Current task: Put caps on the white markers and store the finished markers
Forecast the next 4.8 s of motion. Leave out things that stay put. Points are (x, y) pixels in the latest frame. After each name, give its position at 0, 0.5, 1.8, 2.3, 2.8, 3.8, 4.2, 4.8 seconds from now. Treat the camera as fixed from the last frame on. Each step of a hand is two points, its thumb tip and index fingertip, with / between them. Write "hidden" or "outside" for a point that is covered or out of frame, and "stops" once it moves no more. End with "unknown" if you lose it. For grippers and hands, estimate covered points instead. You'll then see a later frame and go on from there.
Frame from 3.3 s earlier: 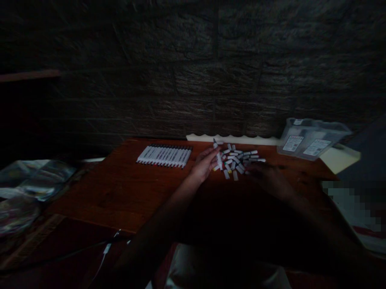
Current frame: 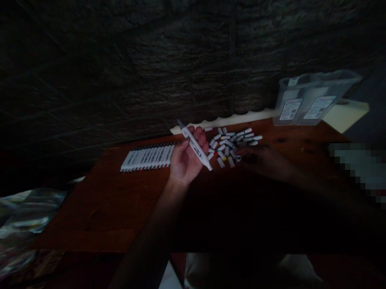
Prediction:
white dual-tip marker: (195, 145) (201, 137) (246, 160) (246, 162) (244, 162) (246, 173) stops
left hand: (186, 135)/(189, 122) (193, 134)/(194, 127) (247, 174)/(247, 167) (249, 176)/(245, 166) (249, 177)/(244, 165) (254, 183)/(255, 175) (259, 189)/(256, 183) (261, 195)/(249, 189)
right hand: (241, 163)/(235, 157) (241, 160)/(235, 153) (246, 167)/(248, 159) (249, 163)/(244, 153) (250, 162)/(245, 152) (248, 164)/(242, 154) (249, 167)/(245, 155) (254, 171)/(251, 155)

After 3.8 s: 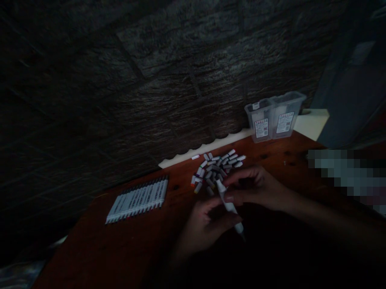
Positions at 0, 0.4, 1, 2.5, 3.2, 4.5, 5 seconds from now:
white dual-tip marker: (230, 208) (230, 214) (229, 213) (192, 186) (181, 187) (236, 182) (249, 185)
left hand: (240, 217)/(241, 206) (243, 226)/(243, 216) (246, 235)/(237, 225) (187, 180)/(198, 178) (179, 183)/(184, 177) (208, 184)/(212, 190) (202, 187)/(202, 185)
right hand: (227, 199)/(220, 188) (229, 202)/(222, 189) (232, 207)/(225, 191) (225, 171)/(227, 183) (225, 172)/(227, 184) (233, 161)/(230, 169) (230, 163)/(231, 175)

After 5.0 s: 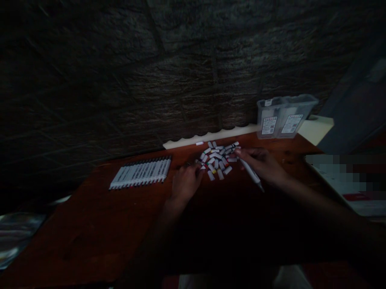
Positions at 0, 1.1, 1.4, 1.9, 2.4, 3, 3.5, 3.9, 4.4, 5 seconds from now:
white dual-tip marker: (250, 171) (246, 183) (244, 186) (243, 179) (249, 175) (248, 183) (249, 185) (251, 185) (252, 159) (267, 151)
left hand: (203, 169)/(203, 168) (214, 168)/(217, 158) (216, 169)/(220, 160) (218, 170)/(219, 162) (220, 169)/(220, 162) (216, 167)/(215, 159) (218, 170)/(219, 161) (218, 171)/(220, 162) (220, 168)/(217, 161) (223, 170)/(220, 164)
right hand: (236, 149)/(233, 161) (227, 173)/(222, 178) (225, 176)/(221, 179) (229, 165)/(228, 171) (231, 160)/(227, 167) (229, 169)/(223, 173) (229, 174)/(223, 176) (229, 174)/(223, 176) (241, 144)/(239, 150) (241, 154)/(238, 149)

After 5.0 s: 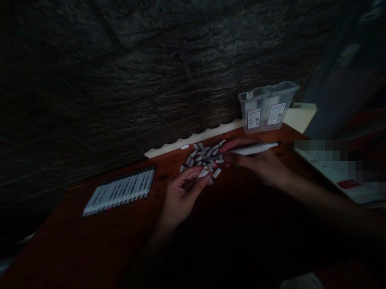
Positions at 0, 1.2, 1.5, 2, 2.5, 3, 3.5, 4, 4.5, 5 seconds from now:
white dual-tip marker: (252, 149) (257, 148) (257, 156) (247, 170) (253, 151) (253, 151) (255, 143) (250, 144) (250, 146) (248, 149)
white cap with yellow end: (204, 172) (205, 174) (203, 172) (205, 174) (204, 173) (203, 171) (178, 165) (177, 168) stops
white marker cap: hidden hidden hidden hidden hidden hidden (199, 181) (199, 181) (197, 184) (199, 172)
left hand: (209, 177)/(206, 170) (209, 179)/(208, 173) (208, 178)/(206, 171) (209, 180)/(207, 171) (208, 179)/(206, 172) (206, 178)/(205, 169) (183, 168)/(181, 163) (177, 170)/(176, 167) (196, 190)/(206, 183) (204, 178)/(209, 174)
right hand: (224, 157)/(221, 152) (228, 154)/(225, 151) (225, 164)/(222, 161) (223, 175)/(217, 169) (227, 154)/(225, 151) (228, 154)/(225, 150) (229, 147)/(229, 146) (226, 149)/(227, 149) (226, 150)/(225, 151) (222, 159)/(219, 151)

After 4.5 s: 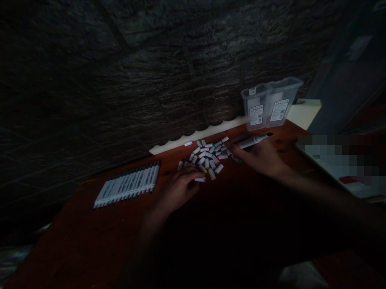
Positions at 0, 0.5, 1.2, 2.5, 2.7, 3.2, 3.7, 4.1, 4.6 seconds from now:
white dual-tip marker: (252, 141) (249, 144) (243, 159) (248, 144) (251, 140) (252, 134) (245, 139) (247, 136) (246, 140)
white marker cap: (200, 179) (202, 167) (206, 168) (207, 170) (207, 172) (183, 162) hidden hidden hidden
white cap with pink end: hidden hidden hidden hidden hidden hidden (192, 171) (192, 171) (190, 156)
left hand: (199, 184)/(208, 178) (206, 172)/(211, 169) (209, 174)/(213, 169) (212, 177)/(215, 167) (212, 178)/(215, 170) (189, 165)/(187, 164) (190, 168)/(189, 166) (189, 169)/(198, 163) (193, 161)/(193, 150)
right hand: (228, 146)/(228, 147) (224, 154)/(221, 147) (222, 168)/(216, 160) (230, 147)/(226, 142) (228, 145)/(226, 140) (229, 139)/(229, 144) (225, 145)/(233, 156) (225, 144)/(232, 156) (225, 147)/(221, 146)

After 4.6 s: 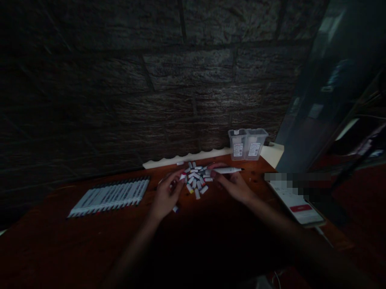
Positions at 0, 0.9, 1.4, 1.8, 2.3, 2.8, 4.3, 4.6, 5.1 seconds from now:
white dual-tip marker: (227, 170) (215, 180) (216, 176) (223, 169) (227, 164) (226, 162) (188, 185) (175, 178) (177, 181)
white cap with pink end: (183, 176) (190, 185) (197, 189) (204, 182) hidden hidden hidden hidden hidden
left hand: (185, 181)/(186, 172) (191, 189)/(186, 186) (196, 194)/(193, 192) (195, 187)/(195, 180) (152, 248)/(154, 232) (176, 186)/(172, 182) (183, 184)/(190, 181) (170, 178)/(177, 175) (169, 179)/(174, 177)
right hand: (211, 173)/(208, 172) (204, 186)/(199, 183) (203, 186)/(201, 190) (207, 179)/(208, 182) (212, 173)/(214, 173) (214, 171)/(215, 171) (200, 196)/(197, 186) (206, 187)/(204, 180) (207, 189)/(205, 180)

